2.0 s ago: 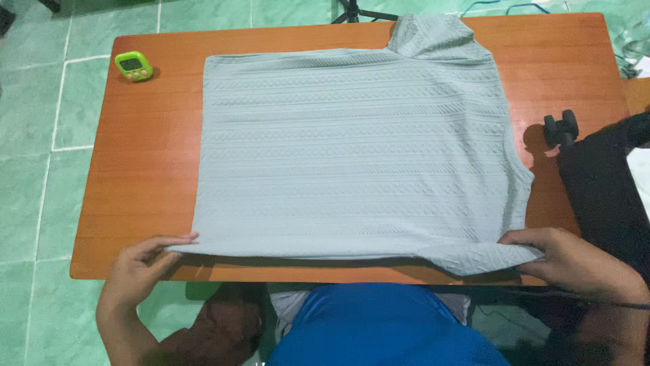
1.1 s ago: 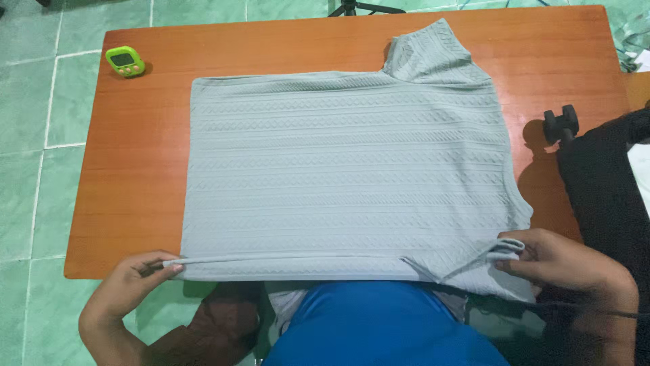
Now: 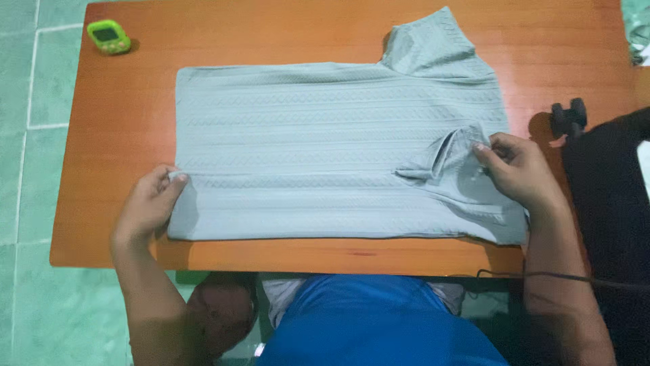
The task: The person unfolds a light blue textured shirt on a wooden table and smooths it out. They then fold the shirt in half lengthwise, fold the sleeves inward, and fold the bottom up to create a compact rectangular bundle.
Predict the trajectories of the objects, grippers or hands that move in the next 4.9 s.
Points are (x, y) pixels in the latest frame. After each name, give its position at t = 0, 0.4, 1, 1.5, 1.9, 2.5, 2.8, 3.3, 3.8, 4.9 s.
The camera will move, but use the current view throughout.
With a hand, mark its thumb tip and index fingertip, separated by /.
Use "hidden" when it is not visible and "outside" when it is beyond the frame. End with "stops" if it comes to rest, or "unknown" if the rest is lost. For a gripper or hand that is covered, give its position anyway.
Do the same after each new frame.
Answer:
left hand: (184, 177)/(184, 184) (185, 172)/(183, 177) (181, 166)/(183, 169) (193, 169)/(200, 166) (192, 166)/(200, 164) (184, 161)/(189, 164) (185, 161)/(189, 164) (183, 159)/(189, 165) (180, 161)/(187, 161) (178, 170)/(166, 152)
right hand: (476, 152)/(480, 161) (475, 156)/(474, 154) (477, 141)/(481, 135) (468, 132)/(474, 129) (463, 134)/(465, 125) (472, 109)/(467, 104) (452, 108)/(451, 106) (456, 115)/(454, 109) (457, 112)/(456, 104) (461, 116)/(461, 110)

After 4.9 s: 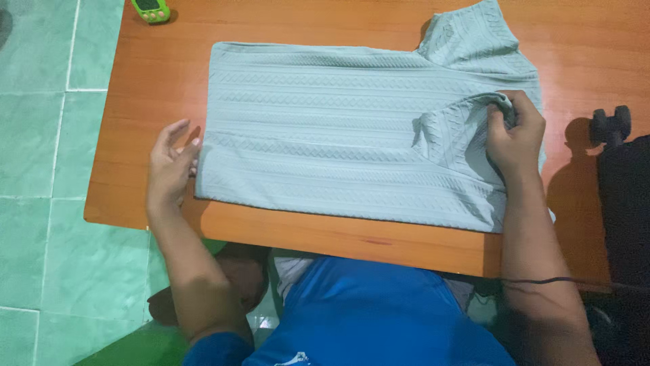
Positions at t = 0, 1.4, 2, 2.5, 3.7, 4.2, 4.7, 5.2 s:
light blue textured shirt: (374, 134) (379, 135) (381, 142) (379, 143) (376, 147) (373, 143) (381, 145) (382, 148)
left hand: (201, 142)/(190, 124) (203, 195)/(193, 175) (192, 198)/(189, 182) (202, 194)/(196, 193) (198, 201)/(197, 201) (188, 207)/(192, 202) (198, 199)/(198, 195) (190, 207)/(190, 199)
right hand: (496, 107)/(496, 101) (531, 231)/(544, 233) (538, 244)/(550, 249) (538, 237)/(541, 240) (532, 241)/(544, 248) (570, 229)/(573, 223) (542, 249)/(551, 259) (555, 264)/(558, 264)

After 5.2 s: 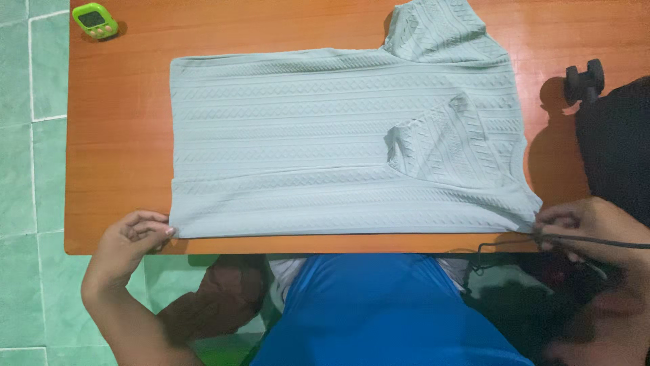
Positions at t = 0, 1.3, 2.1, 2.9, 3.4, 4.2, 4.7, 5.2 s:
light blue textured shirt: (353, 140) (354, 146) (350, 158) (351, 160) (349, 162) (345, 164) (347, 161) (347, 158)
left hand: (168, 231)/(167, 222) (167, 237)/(162, 229) (167, 253)/(160, 247) (173, 214)/(167, 210) (183, 178)/(160, 164) (414, 160)/(410, 134) (418, 161)/(401, 149) (416, 179)/(403, 162)
right hand: (540, 230)/(544, 230) (536, 240)/(541, 242) (532, 245)/(540, 244) (518, 239)/(542, 246) (512, 195)/(540, 198) (461, 128)/(461, 116) (470, 121)/(468, 111) (494, 168)/(494, 145)

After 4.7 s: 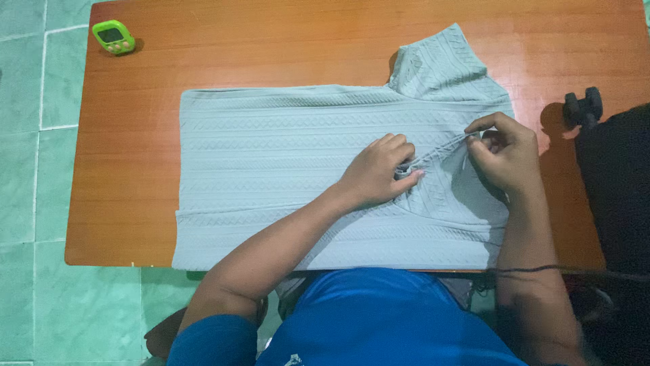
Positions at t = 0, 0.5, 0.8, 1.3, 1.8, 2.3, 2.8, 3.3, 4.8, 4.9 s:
left hand: (421, 177)/(405, 165) (419, 194)/(407, 178) (414, 226)/(402, 198) (427, 192)/(412, 185) (422, 199)/(406, 193) (421, 199)/(406, 193) (418, 203)/(406, 197) (425, 205)/(407, 197) (189, 222)/(187, 206) (181, 222)/(177, 205)
right hand: (471, 142)/(470, 132) (494, 187)/(493, 165) (481, 238)/(473, 220) (507, 186)/(515, 176) (502, 185)/(503, 181) (515, 164)/(523, 154) (422, 206)/(423, 167) (411, 219)/(420, 170) (407, 219)/(416, 173) (406, 219)/(416, 173)

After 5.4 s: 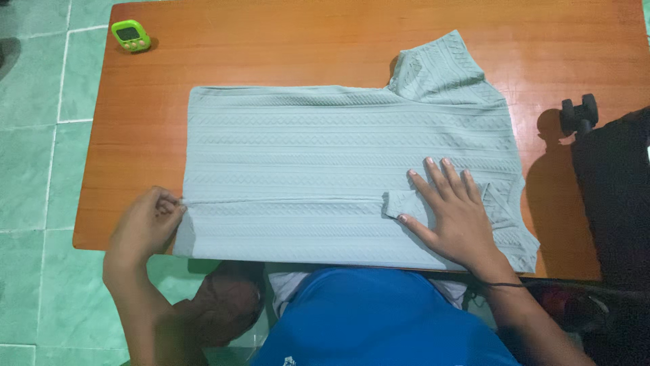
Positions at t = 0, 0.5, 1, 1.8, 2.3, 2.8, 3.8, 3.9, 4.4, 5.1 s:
light blue textured shirt: (357, 177) (359, 175) (359, 175) (344, 159) (349, 168) (347, 171) (344, 198) (345, 199) (350, 197) (351, 198)
left hand: (182, 209)/(170, 204) (251, 189)/(240, 159) (247, 182)/(238, 155) (309, 89)/(305, 76) (296, 101)/(293, 89) (198, 101)/(203, 94) (200, 173)/(195, 160) (197, 173)/(193, 159) (197, 184)/(195, 168) (187, 183)/(184, 164)
right hand: (401, 220)/(412, 175) (400, 220)/(411, 176) (411, 220)/(418, 175) (415, 89)/(422, 80) unknown

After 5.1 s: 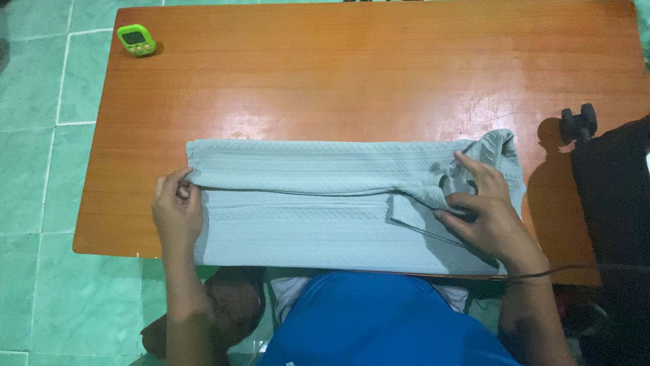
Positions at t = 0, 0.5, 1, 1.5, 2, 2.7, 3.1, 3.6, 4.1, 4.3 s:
left hand: (193, 187)/(190, 168) (192, 188)/(182, 167) (196, 180)/(189, 178) (190, 167)/(175, 151) (199, 145)/(188, 138) (197, 141)/(190, 134) (190, 141)/(184, 129) (194, 148)/(196, 134) stops
right hand: (438, 220)/(448, 210) (430, 226)/(429, 209) (436, 225)/(440, 183) (460, 198)/(463, 185) (486, 151)/(490, 161) (501, 140)/(502, 131) (509, 143)/(503, 136) (498, 139)/(506, 147) (495, 142)/(496, 144) (502, 144)/(499, 150)

